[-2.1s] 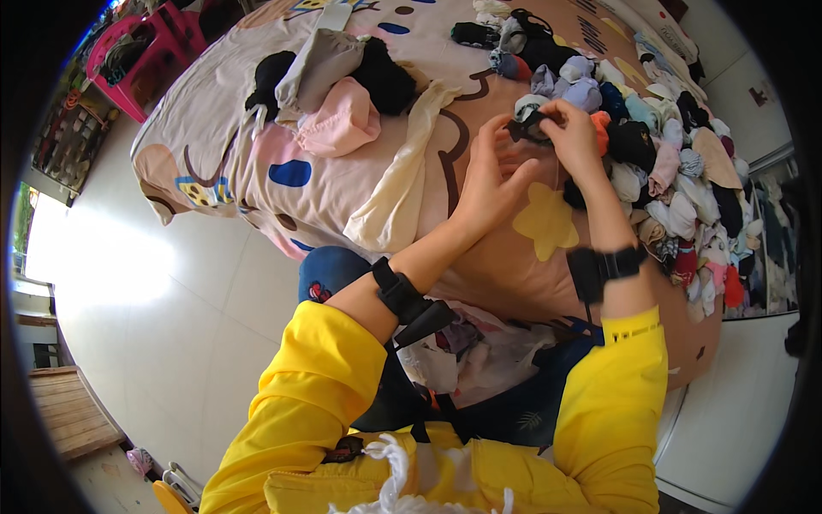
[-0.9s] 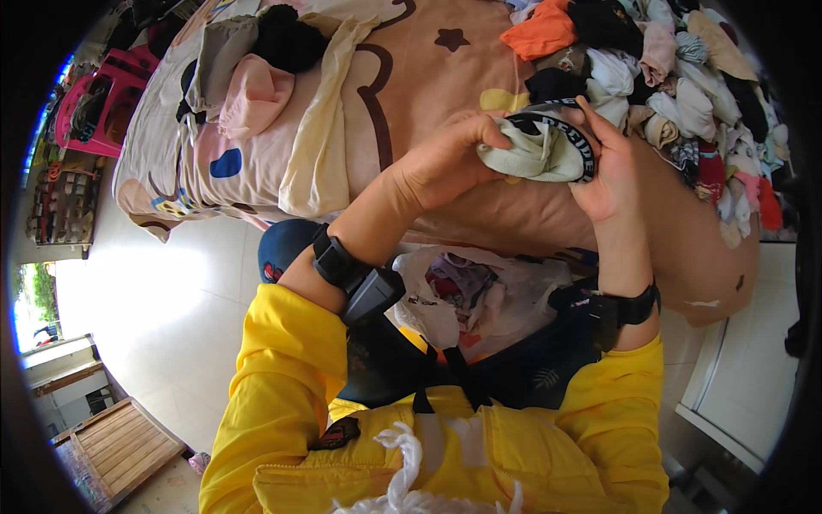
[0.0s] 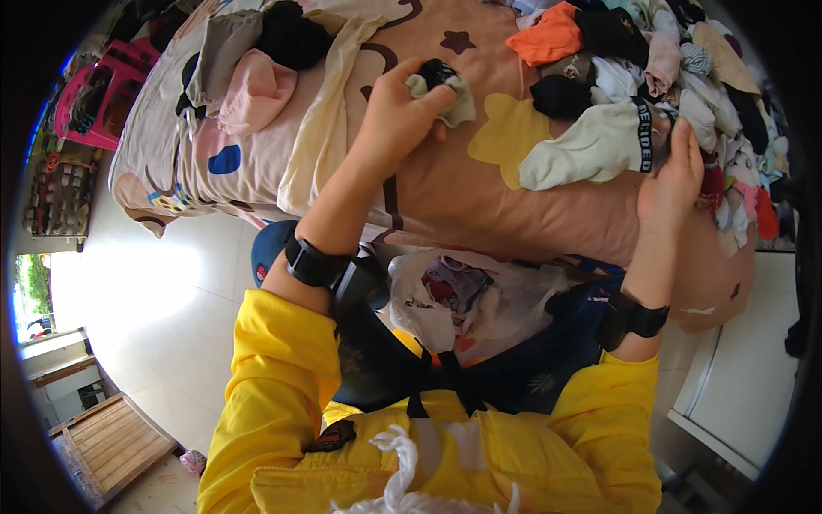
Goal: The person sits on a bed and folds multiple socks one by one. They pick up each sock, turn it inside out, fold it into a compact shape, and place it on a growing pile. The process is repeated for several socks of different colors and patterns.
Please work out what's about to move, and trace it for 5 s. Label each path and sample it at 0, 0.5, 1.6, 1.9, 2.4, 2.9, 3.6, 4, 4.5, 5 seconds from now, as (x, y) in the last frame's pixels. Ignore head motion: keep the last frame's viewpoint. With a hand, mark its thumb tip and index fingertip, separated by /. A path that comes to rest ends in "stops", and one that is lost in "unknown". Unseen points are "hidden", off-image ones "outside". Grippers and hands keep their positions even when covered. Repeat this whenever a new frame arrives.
pale green sock with black lettered cuff: (593, 144) (599, 131) (584, 130) (587, 142) (556, 153) (556, 153) (556, 153) (556, 153) (556, 157) (555, 160)
pale green sock with black lettered cuff: (442, 93) (421, 90) (421, 90) (421, 90) (423, 89) (510, 158) (538, 197) (489, 204) (555, 141) (553, 154)
left hand: (455, 95)/(451, 79) (546, 169)/(529, 80) (511, 117)/(517, 105) (502, 103)/(520, 109) (407, 73)/(394, 49) (492, 107)/(510, 93) (522, 170)/(530, 121) (480, 188)/(493, 153) (460, 91)/(474, 87) (511, 148)/(512, 120)
right hand: (683, 120)/(666, 109) (666, 131)/(657, 100) (675, 130)/(666, 116) (689, 128)/(675, 122) (621, 148)/(638, 167) (519, 169)/(536, 121) (554, 159)/(562, 121) (483, 211)/(513, 151) (648, 147)/(639, 133) (601, 170)/(599, 143)

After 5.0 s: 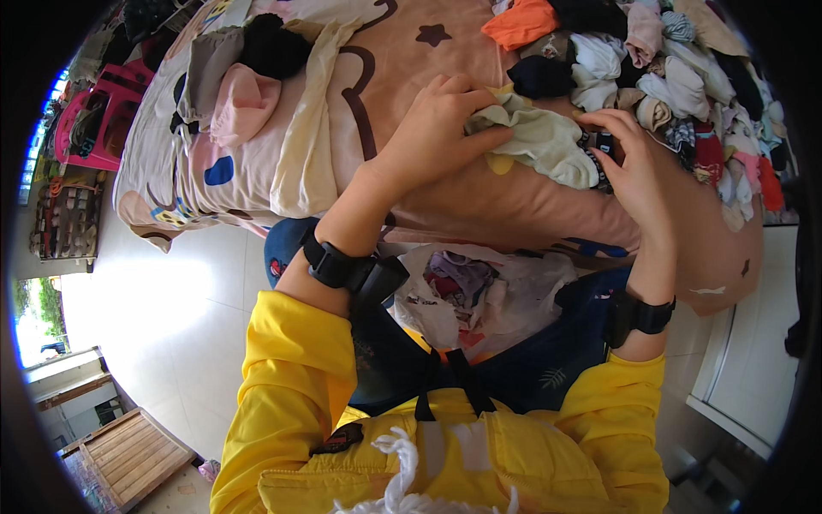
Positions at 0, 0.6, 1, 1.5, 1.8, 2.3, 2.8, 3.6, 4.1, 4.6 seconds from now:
pale green sock with black lettered cuff: (546, 144) (549, 132) (543, 124) (557, 135) (552, 131) (529, 121) (526, 101) (530, 119) (518, 120) (517, 116)
pale green sock with black lettered cuff: (539, 136) (544, 111) (539, 106) (552, 119) (548, 121) (525, 112) (521, 95) (524, 110) (514, 112) (514, 112)
left hand: (496, 134)/(495, 106) (466, 120)/(464, 97) (469, 111)/(466, 98) (489, 119)/(480, 106) (474, 115)/(472, 102) (452, 118)/(448, 103) (438, 86)/(443, 61) (477, 99)/(468, 95) (459, 86)/(442, 80) (511, 128)/(495, 93)
right hand: (593, 149)/(588, 121) (629, 122)/(630, 107) (636, 120)/(629, 96) (651, 119)/(637, 102) (657, 115)/(639, 102) (618, 122)/(626, 103) (632, 134)/(637, 122) (577, 132)/(584, 119) (589, 128)/(605, 123) (538, 129)/(530, 115)

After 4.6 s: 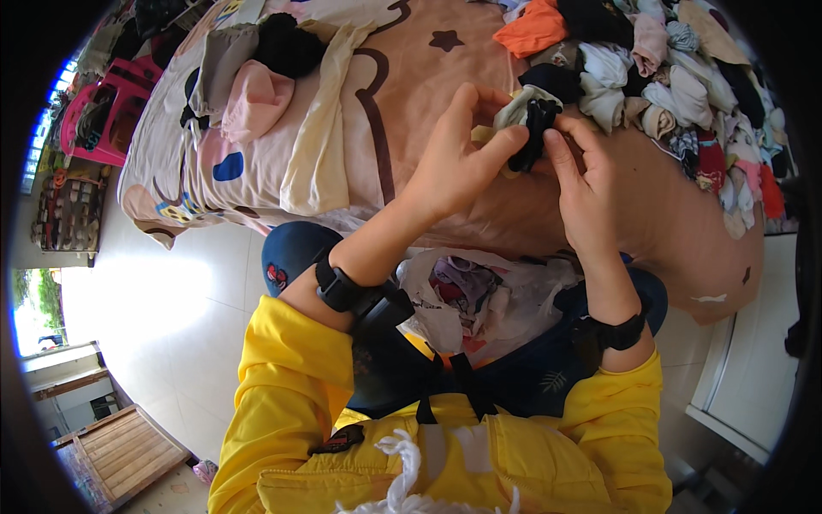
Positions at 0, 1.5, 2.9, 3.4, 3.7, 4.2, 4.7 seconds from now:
pale green sock with black lettered cuff: (527, 122) (574, 183) hidden (203, 70) stops
pale green sock with black lettered cuff: (524, 118) (582, 189) hidden (203, 70) stops
blue sock with red cuff: hidden outside outside outside outside (392, 7) (490, 86)
left hand: (522, 133)/(507, 99) (524, 174)/(546, 149) (211, 53)/(188, 28) (443, 65)/(440, 60) (427, 52)/(387, 37) (365, 35)/(345, 41) (516, 110)/(499, 61)
right hand: (548, 135)/(539, 121) (577, 113)/(549, 111) (507, 148)/(512, 142) outside outside (402, 24)/outside (542, 112)/(541, 94)

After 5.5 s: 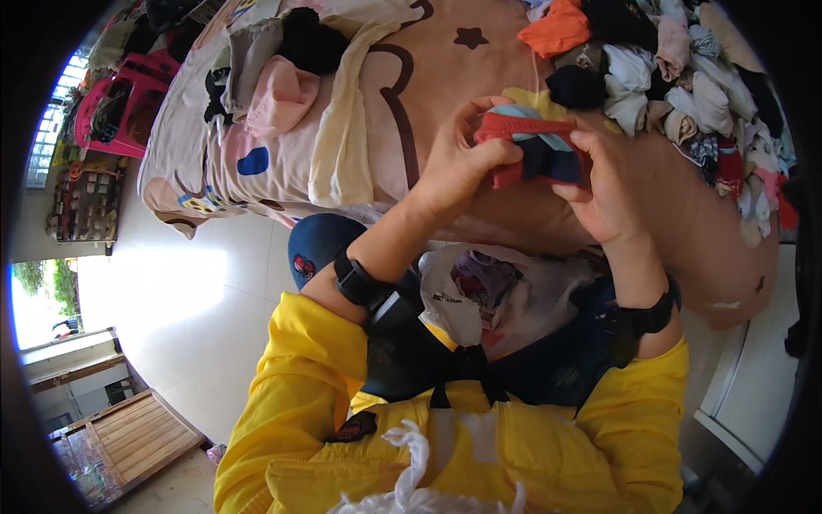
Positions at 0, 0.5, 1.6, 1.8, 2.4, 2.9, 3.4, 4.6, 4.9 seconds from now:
blue sock with red cuff: (533, 145) (578, 161) (604, 155) (603, 156) (582, 148) (571, 147) (581, 153) (499, 299) hidden
blue sock with red cuff: hidden (533, 169) (434, 87) (432, 94) (424, 95) (424, 95) (444, 99) (495, 302) hidden
left hand: (515, 151)/(517, 111) (535, 161)/(554, 131) (385, 72)/(390, 48) (396, 72)/(390, 50) (523, 99)/(525, 97) (480, 98)/(490, 97) (458, 121)/(419, 73) (473, 320)/(465, 309) (523, 165)/(516, 191)
right hand: (577, 135)/(556, 122) (612, 124)/(602, 116) (675, 183)/(668, 167) (676, 173)/(674, 162) (643, 181)/(645, 162) (658, 169)/(650, 165) (657, 165)/(673, 149) (508, 309)/(491, 280) (534, 192)/(520, 198)

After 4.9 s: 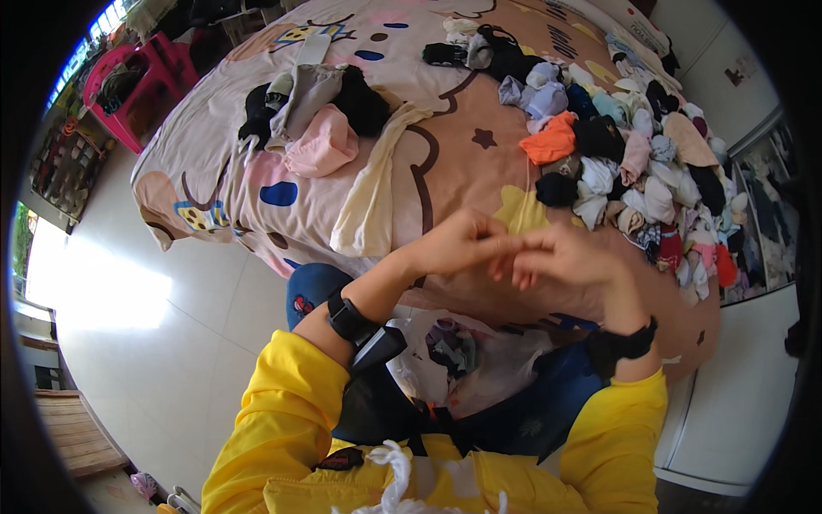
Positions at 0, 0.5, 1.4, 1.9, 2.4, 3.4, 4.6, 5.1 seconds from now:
black fabric piece with straps: (506, 54) (506, 54) (511, 44) (395, 120) stops
white socks: (460, 30) (460, 30) (460, 30) (460, 30) (460, 30) (471, 32) (516, 121) (535, 136)
left hand: (514, 245)/(503, 265) (475, 177)/(473, 177) (476, 179)/(475, 177) (477, 179)/(473, 170) (483, 194)/(476, 178) (489, 191)/(486, 175) (438, 140)/(474, 152) (481, 206)/(479, 194)
right hand: (517, 266)/(505, 271) (452, 77)/(453, 52) (528, 50)/(521, 38) (436, 88)/(436, 66) (465, 27)/(475, 18) (469, 53)/(468, 42) (508, 189)/(520, 143) (535, 395)/(519, 366)

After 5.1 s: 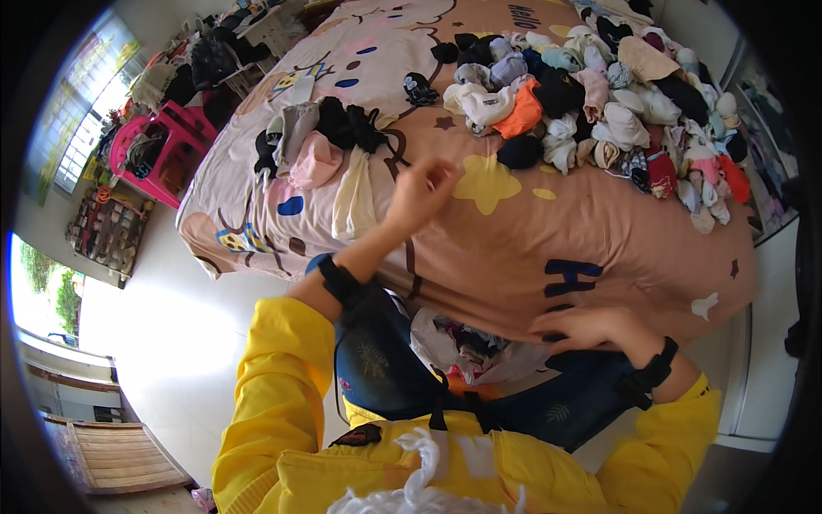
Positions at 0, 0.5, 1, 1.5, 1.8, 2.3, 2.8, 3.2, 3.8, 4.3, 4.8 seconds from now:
black smiley sock with green toe: (419, 89) (420, 91) (487, 164) (505, 188) (470, 172) (492, 190) (492, 204) (496, 201) (520, 188) (559, 186) (547, 202)
black smiley sock with green toe: hidden hidden hidden hidden hidden (483, 180) (479, 195) (476, 209) (462, 181) (452, 177) (449, 173)
white plastic bag: (475, 347) (483, 328) stops
left hand: (453, 179)/(450, 170) (439, 119)/(425, 103) (456, 148)/(456, 143) (488, 195)/(489, 178) (468, 197)/(449, 174) (450, 173)/(464, 169) (486, 201)/(477, 184) (467, 201)/(487, 196) (447, 183)/(446, 167) (440, 176)/(428, 170) (483, 200)/(482, 170)
right hand: (554, 354)/(536, 328) (555, 317)/(557, 305) (511, 249)/(507, 243) (502, 211)/(514, 184) (485, 187)/(488, 174) (513, 157)/(501, 158) (505, 166)/(488, 170) (507, 161)/(497, 166) (550, 158)/(544, 148) (600, 165)/(598, 155) (570, 202)/(572, 181)

